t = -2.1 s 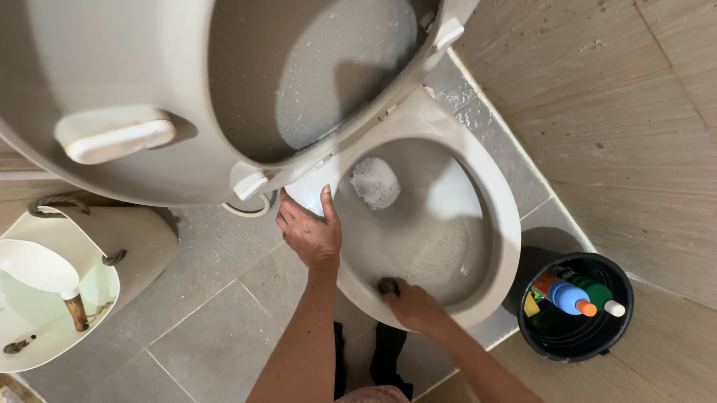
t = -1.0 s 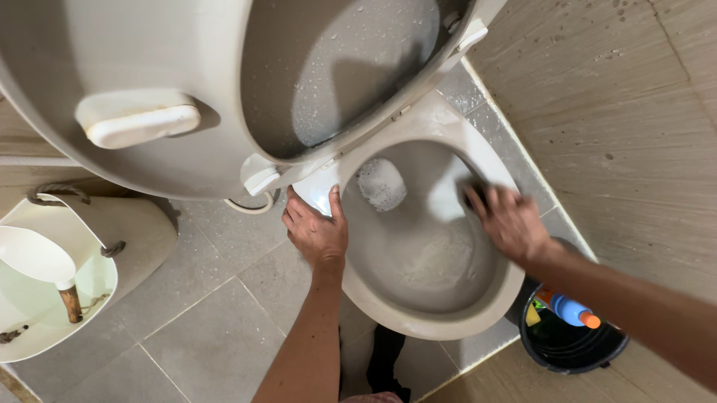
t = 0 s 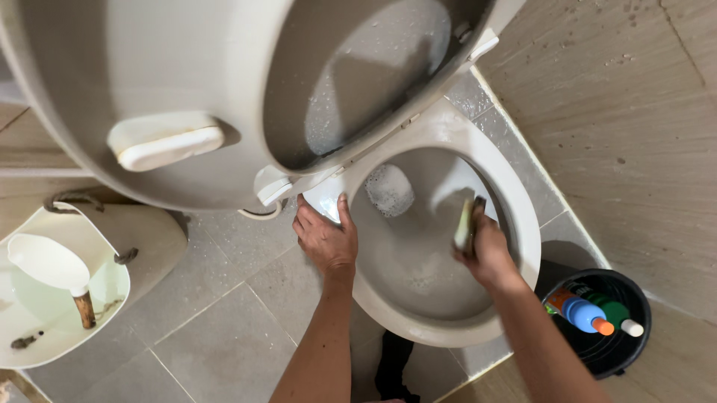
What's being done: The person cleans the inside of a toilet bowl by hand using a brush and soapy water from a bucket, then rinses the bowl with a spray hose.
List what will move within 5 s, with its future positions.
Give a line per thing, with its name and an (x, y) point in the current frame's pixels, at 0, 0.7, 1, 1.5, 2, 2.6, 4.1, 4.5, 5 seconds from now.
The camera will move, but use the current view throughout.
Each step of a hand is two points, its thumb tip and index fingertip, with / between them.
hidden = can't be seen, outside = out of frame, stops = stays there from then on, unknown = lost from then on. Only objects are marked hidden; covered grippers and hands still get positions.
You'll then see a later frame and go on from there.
dark hand scrub brush with pale bristles: (469, 225) (426, 158) (363, 198) (364, 241) (364, 202) (393, 241) (414, 229) (399, 219) (404, 214)
left hand: (343, 198)/(299, 198) (330, 201)/(299, 195) (328, 200)/(300, 192) (334, 200)/(304, 192) (342, 198)/(305, 194) stops
right hand: (483, 212)/(466, 219) (425, 148)/(413, 150) (376, 170)/(363, 186) (361, 247)/(368, 236) (353, 215)/(372, 195) (388, 260)/(389, 232) (421, 239)/(417, 238) (396, 228)/(405, 221) (403, 222)/(409, 216)

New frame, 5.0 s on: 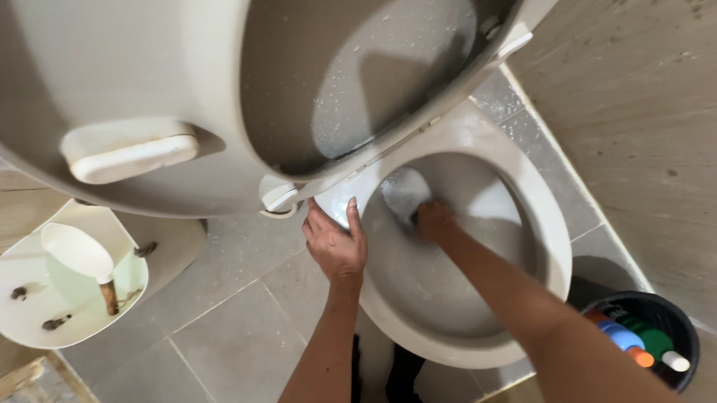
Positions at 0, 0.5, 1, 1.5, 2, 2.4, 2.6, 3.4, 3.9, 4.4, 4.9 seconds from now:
dark hand scrub brush with pale bristles: (419, 217) (423, 219) (420, 219) (440, 223) (424, 235) (490, 240) (484, 217) (376, 240) (399, 251) (381, 191) (377, 201)
right hand: (417, 225)/(425, 219) (427, 227)/(428, 220) (422, 222)/(424, 216) (444, 238)/(447, 231) (428, 243)/(435, 243) (465, 260)/(473, 228) (464, 224)/(502, 200) (369, 252)/(387, 222) (393, 269)/(406, 233) (375, 194)/(392, 189) (370, 189)/(387, 196)

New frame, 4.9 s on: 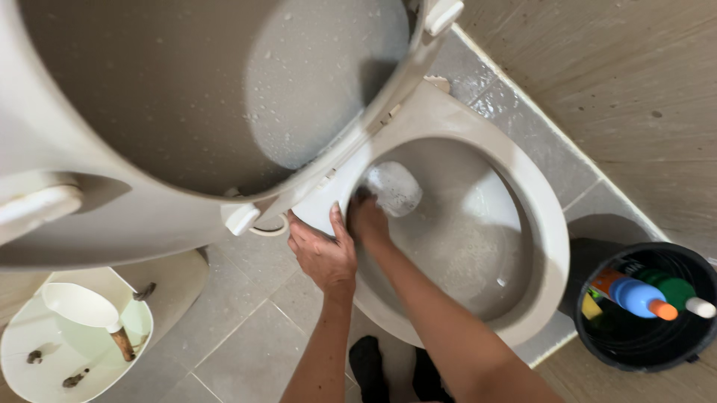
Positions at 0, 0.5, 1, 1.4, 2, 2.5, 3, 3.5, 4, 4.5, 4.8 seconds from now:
dark hand scrub brush with pale bristles: (362, 201) (369, 190) (375, 226) (396, 287) (402, 292) (432, 309) (472, 319) (521, 234) (490, 206) (392, 163) (373, 263)
right hand: (352, 191)/(372, 195) (364, 189)/(383, 185) (369, 240)/(384, 209) (405, 307)/(387, 274) (407, 308)/(394, 277) (403, 303)/(413, 301) (444, 321)/(444, 312) (529, 268)/(518, 249) (483, 228)/(487, 192) (379, 153)/(399, 145) (373, 283)/(373, 248)

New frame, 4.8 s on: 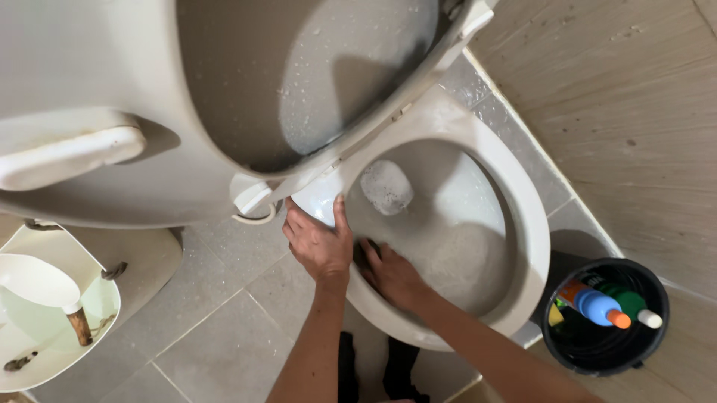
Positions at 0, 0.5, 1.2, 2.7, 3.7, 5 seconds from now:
dark hand scrub brush with pale bristles: (365, 253) (412, 267) (445, 217) (363, 236) (362, 201) (347, 229)
right hand: (364, 273)/(365, 239) (413, 286)/(402, 262) (442, 239)/(435, 208) (356, 238)/(371, 217) (358, 197)/(370, 196) (348, 240)/(349, 215)

